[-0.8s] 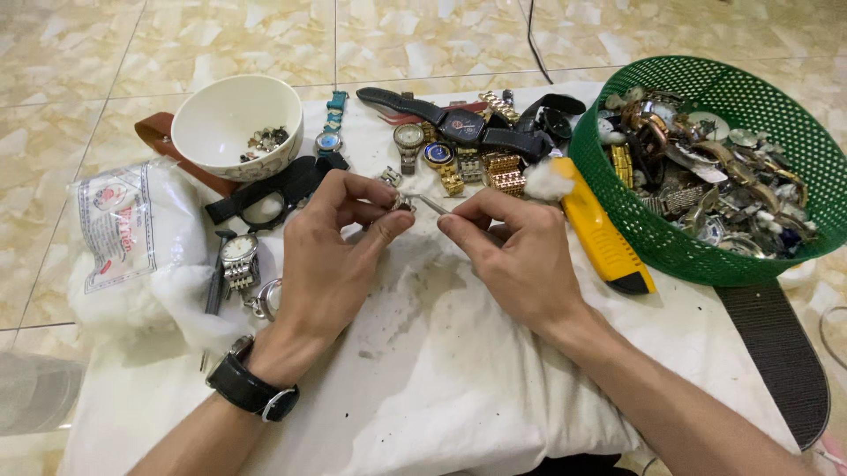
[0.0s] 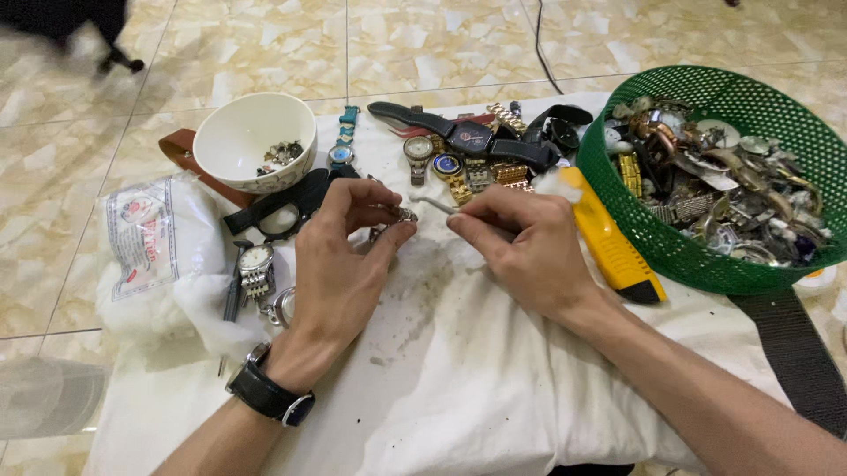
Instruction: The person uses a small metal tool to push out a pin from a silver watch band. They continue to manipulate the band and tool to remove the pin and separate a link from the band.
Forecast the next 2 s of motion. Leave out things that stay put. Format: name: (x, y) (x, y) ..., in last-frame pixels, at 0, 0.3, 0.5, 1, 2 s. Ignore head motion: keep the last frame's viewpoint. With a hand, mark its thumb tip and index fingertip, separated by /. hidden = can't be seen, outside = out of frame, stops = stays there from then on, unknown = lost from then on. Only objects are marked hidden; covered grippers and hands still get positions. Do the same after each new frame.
left hand: (412, 226)/(389, 202) (410, 228)/(391, 199) (410, 225)/(393, 194) (403, 221)/(379, 186) (408, 224)/(373, 207)

